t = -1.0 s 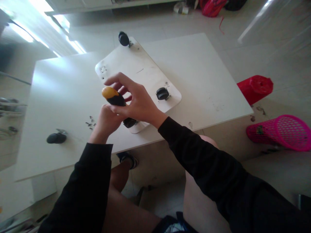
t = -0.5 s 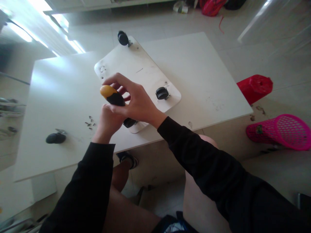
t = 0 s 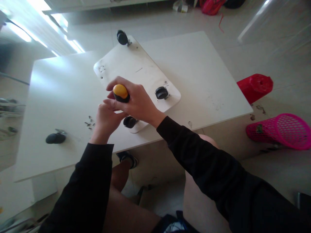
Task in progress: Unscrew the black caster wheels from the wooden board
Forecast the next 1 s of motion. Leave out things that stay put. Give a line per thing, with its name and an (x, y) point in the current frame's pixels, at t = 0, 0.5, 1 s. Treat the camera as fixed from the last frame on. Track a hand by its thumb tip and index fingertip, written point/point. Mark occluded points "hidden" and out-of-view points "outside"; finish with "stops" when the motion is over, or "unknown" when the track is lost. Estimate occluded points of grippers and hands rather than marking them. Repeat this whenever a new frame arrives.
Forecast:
yellow and black screwdriver: (121, 95) (131, 83) (130, 84)
left hand: (133, 112)/(126, 101) (134, 122)/(127, 111) (133, 122)/(127, 110)
right hand: (106, 100)/(107, 93) (111, 83)/(121, 86) (110, 88)/(115, 84)

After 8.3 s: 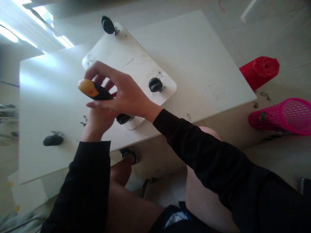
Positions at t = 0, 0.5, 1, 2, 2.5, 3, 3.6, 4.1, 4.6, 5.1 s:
yellow and black screwdriver: (97, 92) (99, 91) (104, 81) (140, 44) (142, 44) (140, 45) stops
black caster wheel: (123, 118) (123, 118) (123, 118) (131, 115) (131, 116) (132, 115) (130, 115) (130, 116) stops
right hand: (88, 100)/(81, 86) (91, 102)/(80, 85) (84, 88)/(92, 79) (122, 28)/(128, 37) (115, 41)/(134, 34) (114, 44)/(134, 36) (111, 45)/(135, 38) (112, 47)/(133, 40) (111, 48)/(133, 40) (119, 48)/(136, 39)

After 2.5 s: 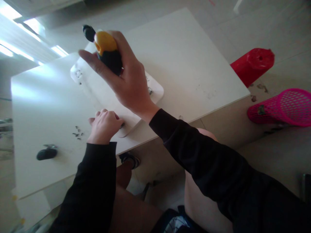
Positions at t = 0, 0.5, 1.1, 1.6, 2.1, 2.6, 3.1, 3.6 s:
yellow and black screwdriver: (110, 54) (108, 56) (108, 56) (107, 57) (107, 57) (108, 57) (107, 58) (101, 67)
black caster wheel: (120, 124) (121, 123) (120, 123) (120, 124) (120, 124) (119, 124) (111, 132) (106, 142)
left hand: (121, 118)/(119, 121) (120, 118)/(119, 122) (121, 119)/(118, 122) (122, 119)/(119, 122) (121, 118)/(119, 122) (119, 117)/(117, 122) (115, 117)/(114, 120) (91, 125)/(89, 129)
right hand: (78, 55)/(98, 46) (78, 58)/(97, 48) (74, 59)/(99, 49) (76, 61)/(97, 52) (76, 62)/(98, 52) (83, 62)/(98, 51) (86, 62)/(90, 43) (65, 72)/(92, 62)

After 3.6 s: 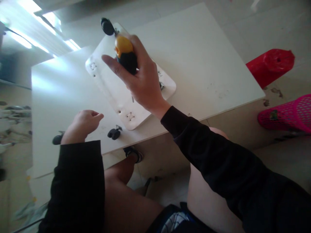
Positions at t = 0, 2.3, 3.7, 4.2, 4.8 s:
yellow and black screwdriver: (127, 57) (142, 87) (187, 100) (172, 127) (165, 86)
white wooden board: (129, 78) (129, 78) (126, 84) (127, 88) (88, 92)
black caster wheel: (115, 133) (66, 149) (61, 151) stops
left hand: (102, 116)/(100, 120) (65, 147)/(64, 152) (126, 122)/(118, 122) (113, 121)/(104, 118) (123, 114)/(120, 110)
right hand: (101, 57)/(117, 52) (126, 75)/(142, 71) (173, 91)/(179, 84) (153, 123)/(165, 115) (158, 70)/(171, 58)

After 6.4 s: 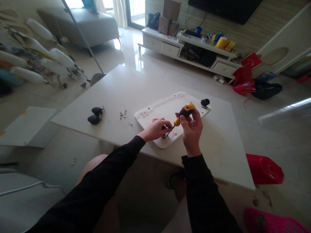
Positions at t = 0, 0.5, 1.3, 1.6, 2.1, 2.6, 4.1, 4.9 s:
yellow and black screwdriver: (182, 116) (184, 117) (175, 113) (177, 114) stops
right hand: (181, 116)/(188, 104) (177, 116)/(186, 111) (174, 117)/(182, 108) (170, 120)/(180, 112) (172, 120)/(179, 112) (174, 119)/(180, 112) (177, 117)/(182, 111) (173, 118)/(183, 111)

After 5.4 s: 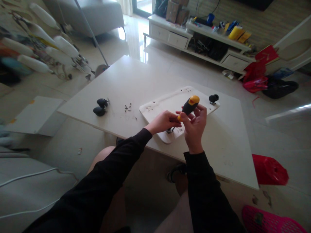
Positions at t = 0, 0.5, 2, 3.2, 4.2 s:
yellow and black screwdriver: (187, 109) (186, 109) (210, 112) (215, 113) (186, 113)
left hand: (181, 126)/(181, 126) (180, 126)/(180, 125) (176, 130)/(174, 131) (136, 111)/(135, 111) (165, 126)/(167, 125)
right hand: (181, 113)/(192, 106) (186, 111)/(191, 105) (211, 109)/(222, 108) (219, 110)/(223, 112) (179, 116)/(192, 109)

